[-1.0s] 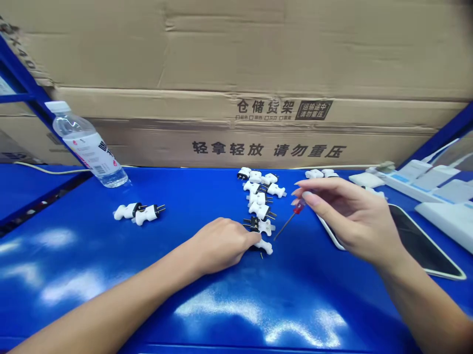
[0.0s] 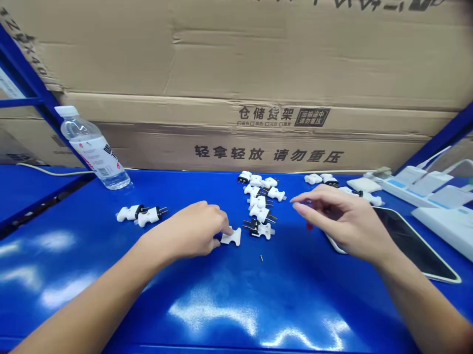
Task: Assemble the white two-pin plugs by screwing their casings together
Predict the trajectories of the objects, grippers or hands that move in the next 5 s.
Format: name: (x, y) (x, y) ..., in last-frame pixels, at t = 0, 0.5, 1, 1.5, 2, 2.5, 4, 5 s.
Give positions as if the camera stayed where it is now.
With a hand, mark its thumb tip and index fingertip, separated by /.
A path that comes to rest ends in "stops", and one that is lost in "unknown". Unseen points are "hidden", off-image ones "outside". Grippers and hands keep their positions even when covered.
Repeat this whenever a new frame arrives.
red-handled screwdriver: (309, 214) (304, 260) (307, 263) (303, 267) (308, 256) (300, 269) (302, 253) (291, 259)
white two-pin plug body: (260, 229) (262, 232) (257, 239) (253, 241) (252, 239) (253, 234) stops
left hand: (216, 242)/(232, 239) (260, 239)/(263, 226) (252, 237)/(261, 233) (253, 229)/(268, 221) (287, 312)/(277, 299) (249, 271)/(249, 276) (232, 230)/(233, 229) (239, 253)/(241, 257)
right hand: (296, 206)/(292, 206) (270, 232)/(270, 235) (271, 240)/(278, 242) (269, 241)/(267, 232) (278, 233)/(277, 225) (267, 245)/(253, 227) (276, 224)/(270, 223) (262, 233)/(264, 227)

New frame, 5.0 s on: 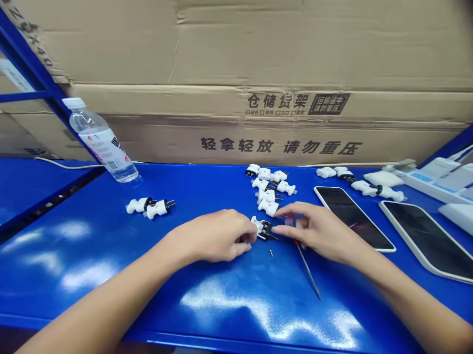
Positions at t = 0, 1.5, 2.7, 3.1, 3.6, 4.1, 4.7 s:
red-handled screwdriver: (302, 256) (320, 264) (320, 237) (319, 239) (319, 240) (301, 218) (292, 220)
white plug casing cover: hidden hidden (244, 216) (248, 222) (268, 224) (270, 228) (269, 229)
white two-pin plug body: (262, 229) (268, 233) (268, 232) (268, 232) (269, 236) (272, 232) (271, 232)
left hand: (247, 247)/(250, 251) (258, 235)/(256, 238) (250, 222)/(256, 216) (256, 235)/(257, 218) (274, 225)/(282, 212) (274, 227)/(276, 219) (267, 242)/(271, 221)
right hand: (272, 228)/(274, 222) (274, 237)/(264, 225) (297, 211)/(289, 203) (295, 212)/(288, 207) (295, 214)/(288, 207) (305, 197)/(301, 191) (295, 201)/(292, 195)

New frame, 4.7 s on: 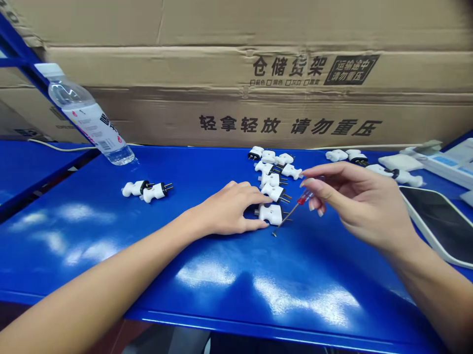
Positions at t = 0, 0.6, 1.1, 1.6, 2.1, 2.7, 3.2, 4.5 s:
red-handled screwdriver: (299, 204) (311, 191) (306, 191) (306, 193) (306, 193) (308, 190) (307, 193) (294, 200)
white plug casing cover: (271, 213) (274, 220) (274, 223) stops
white two-pin plug body: (273, 216) (277, 223) (277, 225) (277, 226) (276, 227) (276, 225) (276, 227) (278, 228)
small metal screw: (274, 234) (275, 217) (275, 217) (274, 219) (274, 218) (275, 218) (275, 221) (280, 221)
left hand: (268, 226)/(273, 205) (269, 232)/(275, 216) (268, 234)/(277, 219) (268, 235)/(277, 219) (269, 236)/(277, 220) (268, 237)/(276, 219) (269, 237)/(278, 220) (271, 238)/(275, 225)
right hand: (304, 183)/(300, 176) (326, 165)/(325, 158) (319, 169)/(318, 162) (319, 171)/(317, 165) (319, 168)/(314, 164) (320, 167)/(315, 164) (318, 169)/(314, 166) (294, 199)/(288, 170)

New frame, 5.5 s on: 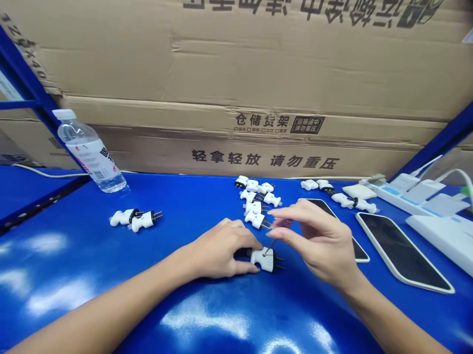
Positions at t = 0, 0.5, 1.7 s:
right hand: (271, 231)/(269, 212) (272, 232)/(264, 217) (272, 232)/(259, 221)

